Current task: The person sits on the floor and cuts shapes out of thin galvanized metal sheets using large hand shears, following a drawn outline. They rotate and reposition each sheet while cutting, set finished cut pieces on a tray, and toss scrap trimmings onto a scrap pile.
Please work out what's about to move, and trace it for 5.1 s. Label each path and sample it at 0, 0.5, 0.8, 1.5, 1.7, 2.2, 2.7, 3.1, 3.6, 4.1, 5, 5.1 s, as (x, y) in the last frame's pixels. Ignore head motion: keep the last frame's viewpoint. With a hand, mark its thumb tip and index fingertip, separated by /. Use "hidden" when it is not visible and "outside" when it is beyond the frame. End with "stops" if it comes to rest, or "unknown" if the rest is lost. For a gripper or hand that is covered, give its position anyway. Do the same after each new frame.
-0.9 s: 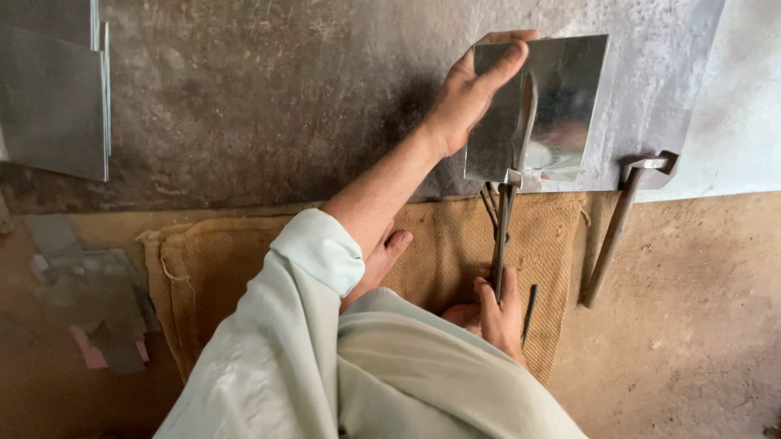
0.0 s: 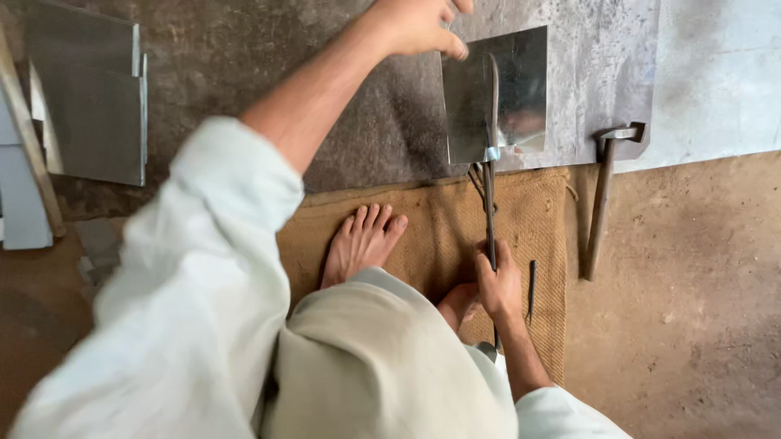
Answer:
shiny galvanized metal sheet: (497, 98) (494, 104) (488, 114) (485, 133) (491, 131) (492, 133) (495, 144) (494, 146) (476, 149) (460, 152) stops
large hand shears: (489, 177) (498, 180) (497, 186) (508, 177) (510, 177) (512, 185) (514, 184) (499, 188) (494, 186) (491, 193) stops
left hand: (472, 56)/(473, 8) (451, 95)/(458, 70) (442, 107)/(442, 81) (480, 220)/(470, 134) (482, 207)/(488, 135) (488, 208)/(487, 146) (488, 232)/(487, 162) (482, 223)/(491, 150) (444, 233)/(475, 152) (425, 183)/(472, 160) (427, 190)/(472, 164) (416, 180)/(468, 165)
right hand: (481, 255)/(483, 247) (486, 263)/(488, 248) (488, 261)/(489, 253) (496, 253)/(495, 244) (494, 252)/(494, 244) (494, 254)/(497, 246) (491, 259)/(489, 258) (476, 266)/(478, 260) (478, 273)/(479, 268) (473, 272)/(477, 274) (466, 282)/(472, 276) (462, 282)/(472, 276)

